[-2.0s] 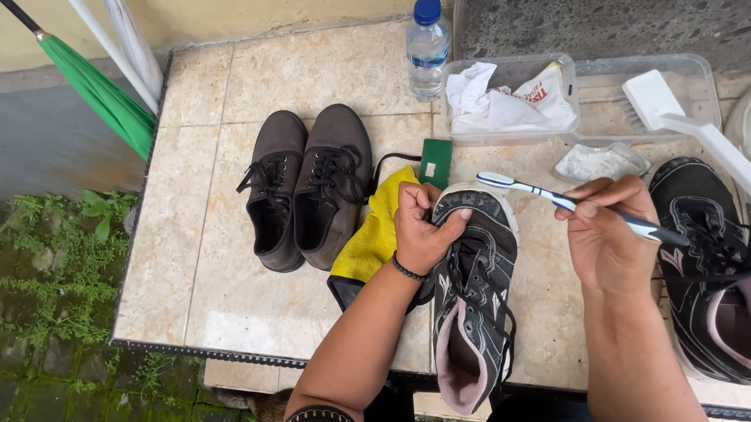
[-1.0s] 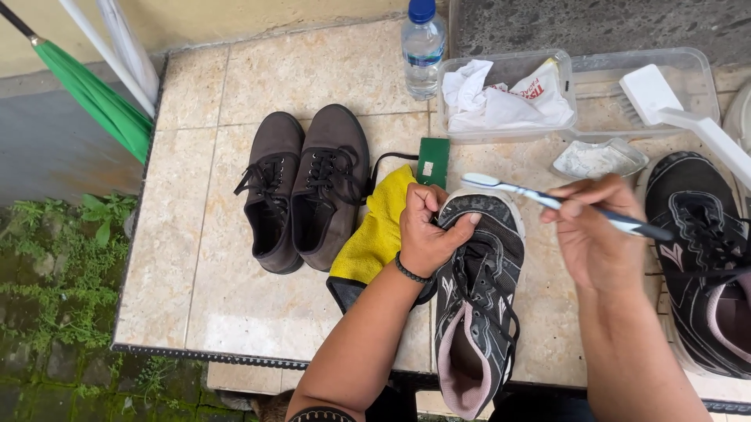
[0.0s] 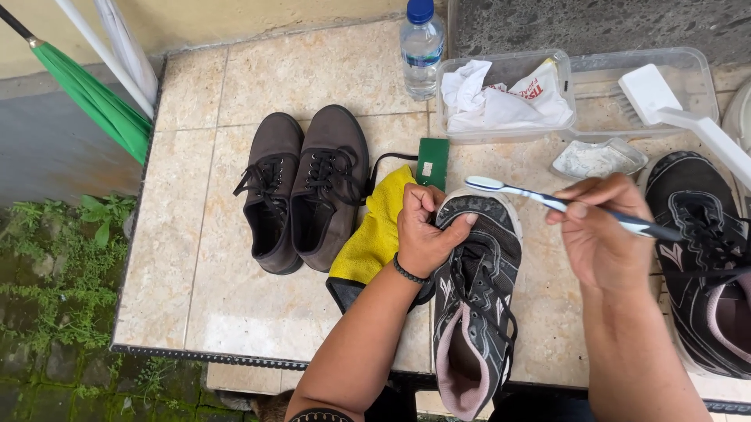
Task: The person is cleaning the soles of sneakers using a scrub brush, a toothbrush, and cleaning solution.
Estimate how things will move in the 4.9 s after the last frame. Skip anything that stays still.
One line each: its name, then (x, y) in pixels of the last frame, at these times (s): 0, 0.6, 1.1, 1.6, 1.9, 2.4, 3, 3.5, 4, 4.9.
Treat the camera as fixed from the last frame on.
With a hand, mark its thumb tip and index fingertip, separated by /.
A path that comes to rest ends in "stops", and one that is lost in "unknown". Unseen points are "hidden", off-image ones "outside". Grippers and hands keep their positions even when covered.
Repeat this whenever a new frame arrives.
black sneaker with pink lining and white sole: (476, 299) (475, 280) (466, 290) (464, 283) (469, 289) (461, 285) (471, 285) (463, 279) (480, 295) (461, 277)
blue and white toothbrush: (570, 207) (544, 205) stops
left hand: (469, 216)/(429, 209) (437, 196)/(408, 202) (426, 191)/(409, 202) (416, 187)/(400, 199) (427, 191)/(407, 201) (416, 189)/(399, 201) (432, 194)/(408, 202) (418, 186)/(397, 198) (454, 206)/(425, 208) (412, 184)/(395, 197)
right hand: (570, 209)/(586, 206) (547, 213)/(559, 209) (542, 213)/(554, 207) (546, 213)/(558, 208) (548, 212)/(561, 206) (543, 213)/(552, 210) (552, 209)/(563, 207) (545, 211)/(556, 207) (552, 205)/(563, 206) (545, 211)/(556, 208)

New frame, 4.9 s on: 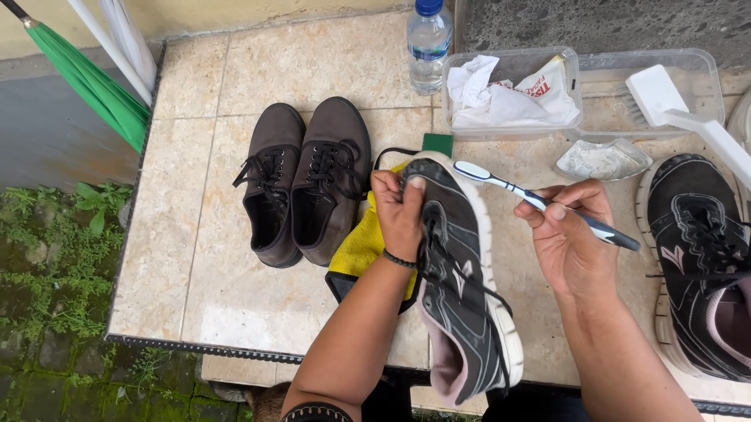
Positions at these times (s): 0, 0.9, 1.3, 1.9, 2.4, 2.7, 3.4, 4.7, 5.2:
black sneaker with pink lining and white sole: (462, 275) (479, 286) (472, 280) (484, 293) (466, 273) (474, 278) (482, 288) (487, 279) (493, 272)
blue and white toothbrush: (546, 205) (550, 202) (549, 203) (549, 201) (551, 202) (551, 201) (560, 192) (567, 160) (578, 158)
left hand: (415, 180)/(397, 193) (441, 192)/(416, 201) (435, 188)/(410, 196) (463, 202)/(433, 204) (424, 183)/(402, 193) (437, 187)/(411, 195) (459, 195)/(425, 197) (473, 211)/(474, 184) (468, 224)/(473, 187)
right hand: (549, 210)/(560, 207) (556, 205)/(567, 205) (554, 207)/(566, 206) (555, 203)/(565, 204) (555, 205)/(565, 203) (556, 206)/(565, 204) (572, 195)/(580, 191) (578, 169)/(579, 156) (600, 164)/(592, 153)

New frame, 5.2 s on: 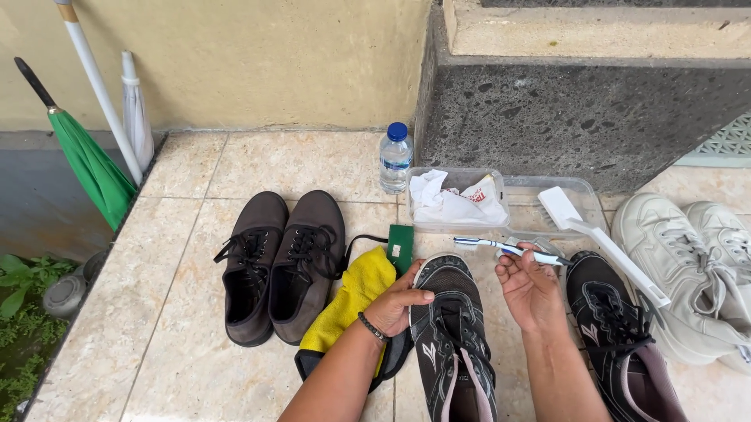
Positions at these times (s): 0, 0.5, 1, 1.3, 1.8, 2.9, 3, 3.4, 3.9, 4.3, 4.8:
black sneaker with pink lining and white sole: (452, 346) (461, 358) (472, 360) (475, 361) (485, 364) (467, 351) (469, 351) (471, 348) (474, 349) (480, 350) (479, 351)
blue and white toothbrush: (512, 250) (515, 250) (520, 256) (525, 258) (526, 261) (519, 257) (522, 260) (517, 266) (545, 256) (538, 263) (532, 261)
left hand: (430, 302)/(433, 270) (427, 294)/(437, 269) (437, 288)/(449, 275) (446, 326)/(457, 275) (453, 317)/(465, 277) (434, 319)/(449, 280) (433, 316)/(451, 281) (439, 321)/(455, 284) (446, 325)/(456, 282) (462, 320)/(462, 270) (469, 333)/(467, 267)
right hand: (528, 255)/(521, 246) (537, 255)/(528, 245) (539, 257)/(537, 251) (535, 257)/(532, 253) (540, 265)/(536, 258) (526, 255)/(528, 251) (532, 258)/(533, 253) (518, 266)/(522, 258) (549, 256)/(556, 251) (546, 260)/(551, 250) (535, 260)/(542, 251)

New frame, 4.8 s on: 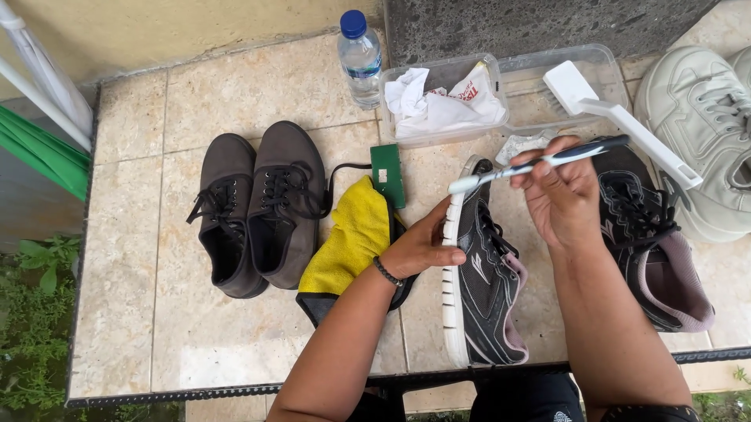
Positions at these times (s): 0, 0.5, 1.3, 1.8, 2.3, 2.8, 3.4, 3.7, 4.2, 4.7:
black sneaker with pink lining and white sole: (482, 272) (480, 271) (473, 272) (466, 267) (473, 273) (475, 278) (479, 278) (481, 281) (492, 290) (488, 288)
blue and white toothbrush: (537, 164) (527, 179) (586, 154) (514, 176) (449, 261) stops
yellow and grey cleaning cloth: (351, 244) (351, 244) (351, 244) (351, 244) (351, 244) (350, 246) (321, 264) (380, 223) (417, 215) (430, 220)
left hand: (469, 257)/(463, 182) (469, 257)/(466, 183) (450, 267)/(466, 196) (453, 269)/(456, 187) (463, 268)/(469, 194) (471, 254)/(462, 204) (474, 252)/(464, 204) (478, 261)/(469, 211) (479, 274)/(476, 227) (479, 282)/(477, 238)
right hand: (541, 163)/(548, 151) (524, 176)/(535, 165) (582, 148)/(583, 135) (544, 165)/(535, 141) (524, 234)/(519, 208) (384, 192)/(383, 177) (312, 194)/(308, 190) (447, 126)/(419, 134) (427, 217)/(446, 154) (489, 135)/(470, 159)

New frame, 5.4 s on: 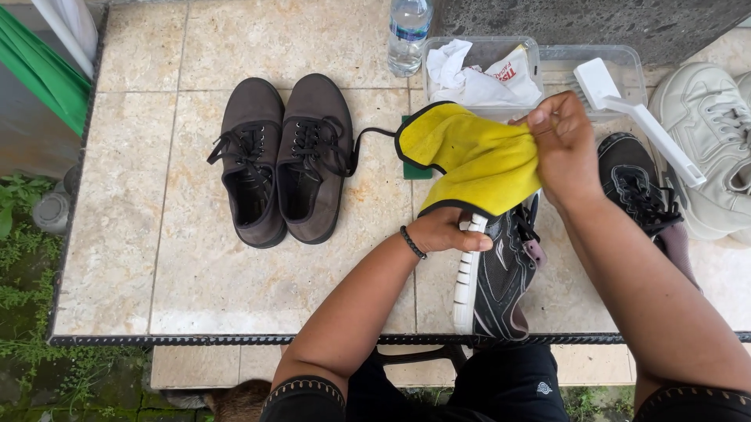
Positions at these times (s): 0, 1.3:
left hand: (484, 251)/(496, 201) (486, 244)/(497, 159)
right hand: (536, 106)/(534, 110) (536, 131)/(538, 137)

